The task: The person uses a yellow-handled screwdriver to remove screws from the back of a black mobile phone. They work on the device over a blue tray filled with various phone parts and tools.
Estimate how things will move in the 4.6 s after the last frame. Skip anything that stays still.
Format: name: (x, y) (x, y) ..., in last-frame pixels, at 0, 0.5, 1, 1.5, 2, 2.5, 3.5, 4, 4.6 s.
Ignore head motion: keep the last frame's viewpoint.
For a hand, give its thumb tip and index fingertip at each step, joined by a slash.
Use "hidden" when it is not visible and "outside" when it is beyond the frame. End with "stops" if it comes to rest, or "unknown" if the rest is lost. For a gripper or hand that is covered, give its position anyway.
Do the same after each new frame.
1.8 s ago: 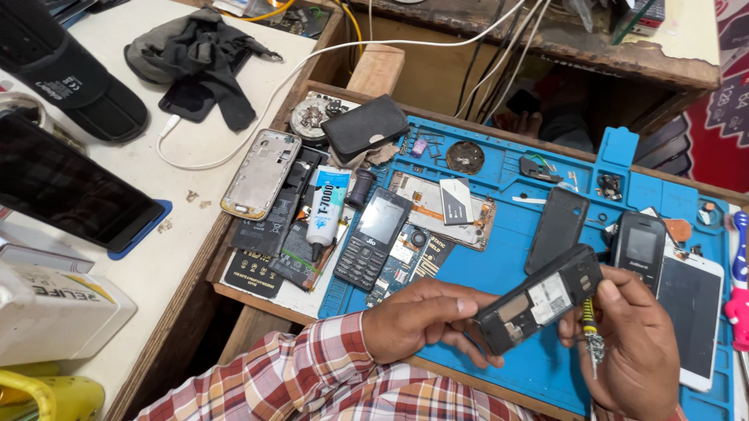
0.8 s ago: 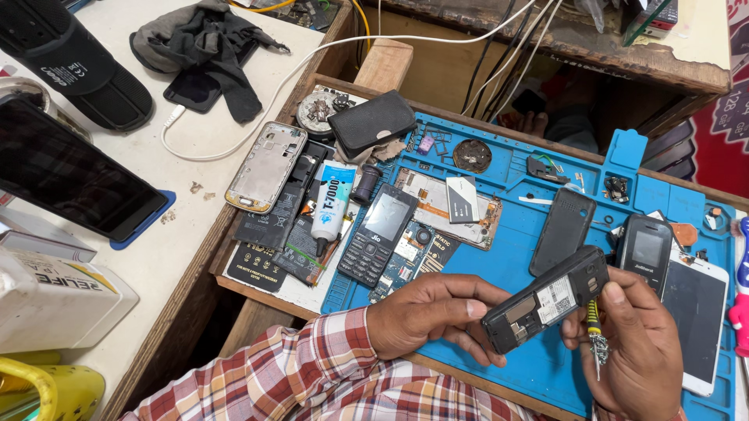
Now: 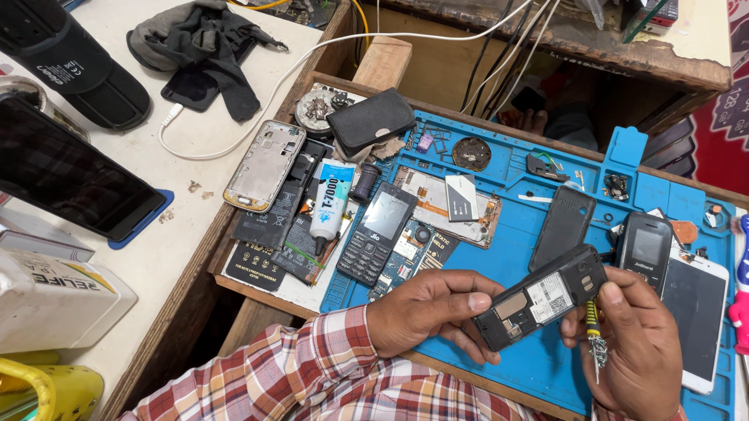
black phone with open back and white label: (542, 298) (542, 297) (541, 297) (544, 302) (531, 299) (528, 299) (506, 268) (508, 276) (507, 281)
yellow and black screwdriver: (591, 313) (592, 314) (593, 314) (599, 315) (566, 326) (556, 333) (529, 330) stops
left hand: (481, 296)/(509, 303) (481, 294)/(509, 302) (481, 297)/(509, 301) (481, 305)/(513, 309) (479, 300)/(506, 299) (479, 297)/(505, 288) (479, 290)/(497, 259) (481, 293)/(501, 272) (482, 296)/(504, 282)
right hand: (613, 286)/(588, 275) (615, 287)/(591, 274) (616, 287)/(591, 272) (620, 287)/(592, 271) (583, 300)/(563, 287) (565, 306)/(543, 301) (525, 346)/(523, 317) (517, 352)/(518, 320) (515, 358)/(519, 326)

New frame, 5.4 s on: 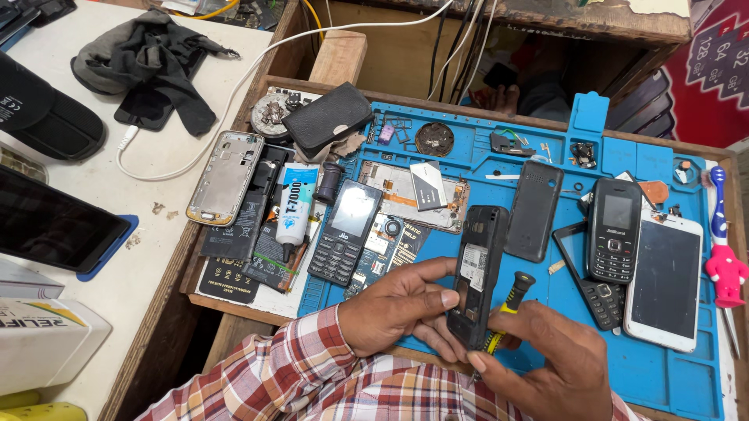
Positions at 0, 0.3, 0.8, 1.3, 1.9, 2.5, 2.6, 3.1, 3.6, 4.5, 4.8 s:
black phone with open back and white label: (477, 276) (476, 276) (480, 269) (477, 263) (477, 258) (495, 281) (496, 278) (448, 228) (466, 275) (465, 272) (463, 266)
yellow and black screwdriver: (504, 316) (507, 314) (508, 307) (507, 298) (509, 304) (514, 311) (520, 303) (628, 267) (603, 274) (600, 267) (506, 287)
left hand: (452, 294)/(480, 276) (453, 291)/(479, 270) (450, 291)/(473, 268) (449, 285)/(468, 265) (449, 285)/(468, 262) (456, 300)/(482, 270) (457, 298)/(482, 281) (410, 248)/(423, 217) (445, 277)/(449, 256) (426, 294)/(446, 260) (426, 283)/(445, 244)
right hand: (474, 353)/(496, 321) (481, 352)/(492, 317) (494, 342)/(496, 311) (502, 332)/(497, 304) (509, 319)/(498, 300) (513, 322)/(506, 294) (512, 320)/(506, 292) (611, 283)/(673, 259) (583, 280)/(671, 252) (582, 273)/(658, 239) (514, 297)/(554, 261)

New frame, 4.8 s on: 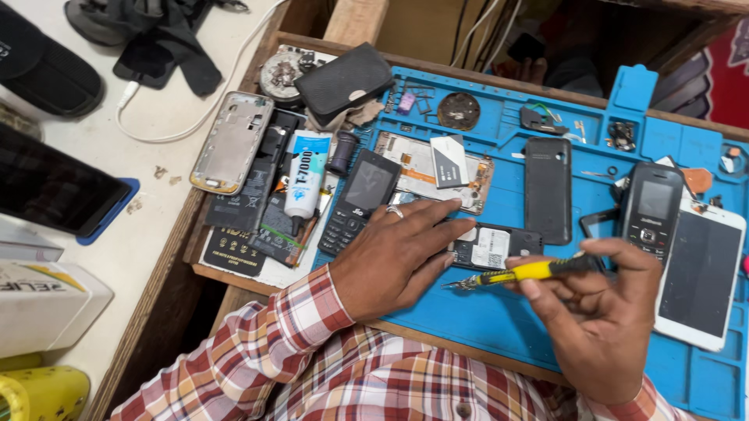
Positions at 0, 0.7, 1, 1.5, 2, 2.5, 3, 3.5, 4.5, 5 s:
black phone with open back and white label: (486, 248) (483, 251) (482, 249) (484, 248) (482, 269) (489, 278) stops
yellow and black screwdriver: (530, 271) (508, 291) (516, 283) (596, 274) (625, 276) (637, 272) (641, 278) (612, 255) (588, 258) (576, 264)
left hand: (445, 263)/(468, 223) (442, 248)/(463, 221) (436, 250)/(465, 222) (453, 274)/(472, 232) (445, 293)/(462, 247) (456, 300)/(482, 250) (458, 300)/(484, 251) (464, 301)/(479, 250) stops
right hand: (538, 282)/(586, 247) (510, 309)/(525, 306) (538, 299)/(536, 282) (615, 268)/(622, 265) (646, 265)/(679, 235) (665, 261)/(704, 237) (674, 271)/(721, 248) (632, 244)/(666, 207) (568, 272)/(641, 235) (554, 284)/(600, 240)

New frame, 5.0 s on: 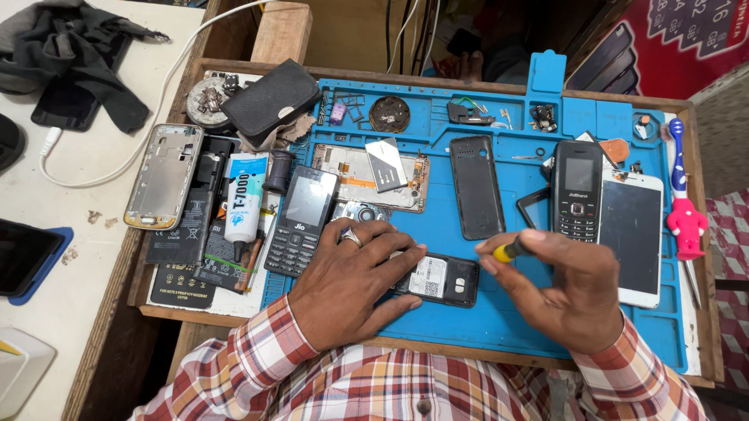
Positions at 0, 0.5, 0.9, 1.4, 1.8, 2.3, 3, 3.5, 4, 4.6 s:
black phone with open back and white label: (428, 277) (428, 278) (430, 275) (426, 260) (419, 257) (414, 250) (427, 247) (424, 243) (424, 253) (424, 269)
yellow and black screwdriver: (506, 251) (516, 245) (521, 245) (509, 212) (516, 206) (522, 217) (547, 271) (526, 217) (533, 215) (536, 225)
left hand: (416, 303)/(420, 250) (415, 304)/(418, 252) (419, 304)/(418, 250) (422, 292)/(408, 240) (417, 288)/(404, 235) (406, 283)/(398, 229) (417, 278)/(410, 235) (414, 275)/(403, 231) (411, 287)/(401, 236) (411, 300)/(410, 251)
right hand: (492, 272)/(520, 227) (502, 262)/(548, 218) (506, 256)/(560, 214) (487, 230)/(542, 185) (491, 224)/(547, 176) (499, 225)/(570, 198) (600, 248)/(524, 264) (495, 233)/(573, 182) (500, 240)/(573, 182) (506, 249)/(574, 191)

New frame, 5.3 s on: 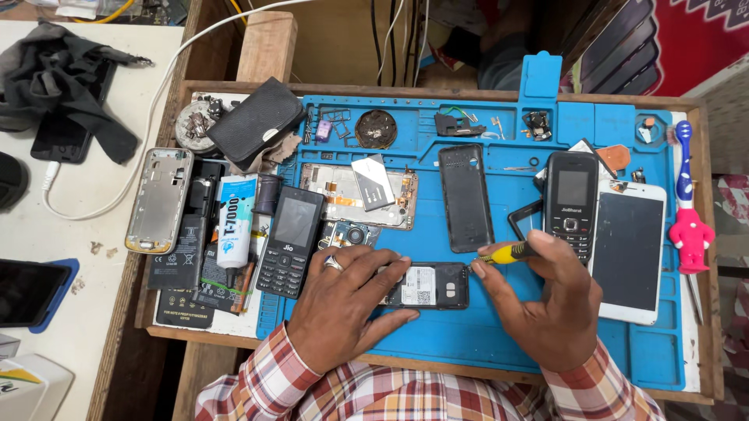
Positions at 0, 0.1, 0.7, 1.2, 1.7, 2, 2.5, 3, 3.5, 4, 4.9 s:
black phone with open back and white label: (419, 285) (420, 287) (414, 283) (413, 279) (416, 282) (419, 281) (419, 270) (420, 273) stops
yellow and black screwdriver: (504, 254) (518, 247) (546, 247) (516, 251) (522, 253) (524, 249) (535, 245) (522, 246) (519, 248) (516, 251) (499, 260)
right hand: (486, 265)/(537, 230) (492, 266)/(549, 216) (514, 264)/(594, 209) (494, 266)/(554, 217) (500, 265)/(563, 215) (501, 263)/(569, 217) (505, 261)/(580, 211) (498, 259)/(565, 212) (496, 260)/(559, 215) (493, 261)/(555, 217) (476, 270)/(524, 241)

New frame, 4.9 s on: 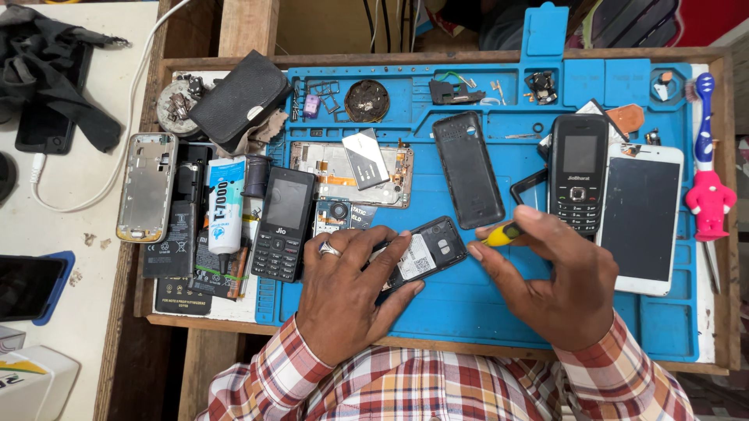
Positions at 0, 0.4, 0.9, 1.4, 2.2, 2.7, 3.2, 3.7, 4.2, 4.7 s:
yellow and black screwdriver: (500, 236) (501, 234) (497, 237) (501, 233) (497, 241) (501, 237) (507, 227) (504, 237) (499, 247) (521, 227)
right hand: (477, 248)/(525, 214) (473, 246)/(532, 209) (482, 258)/(518, 204) (482, 249)/(530, 202) (474, 258)/(516, 211) (479, 259)/(524, 208) (484, 247)/(536, 188) (480, 257)/(524, 204) (486, 263)/(521, 217) (501, 250)/(560, 185)

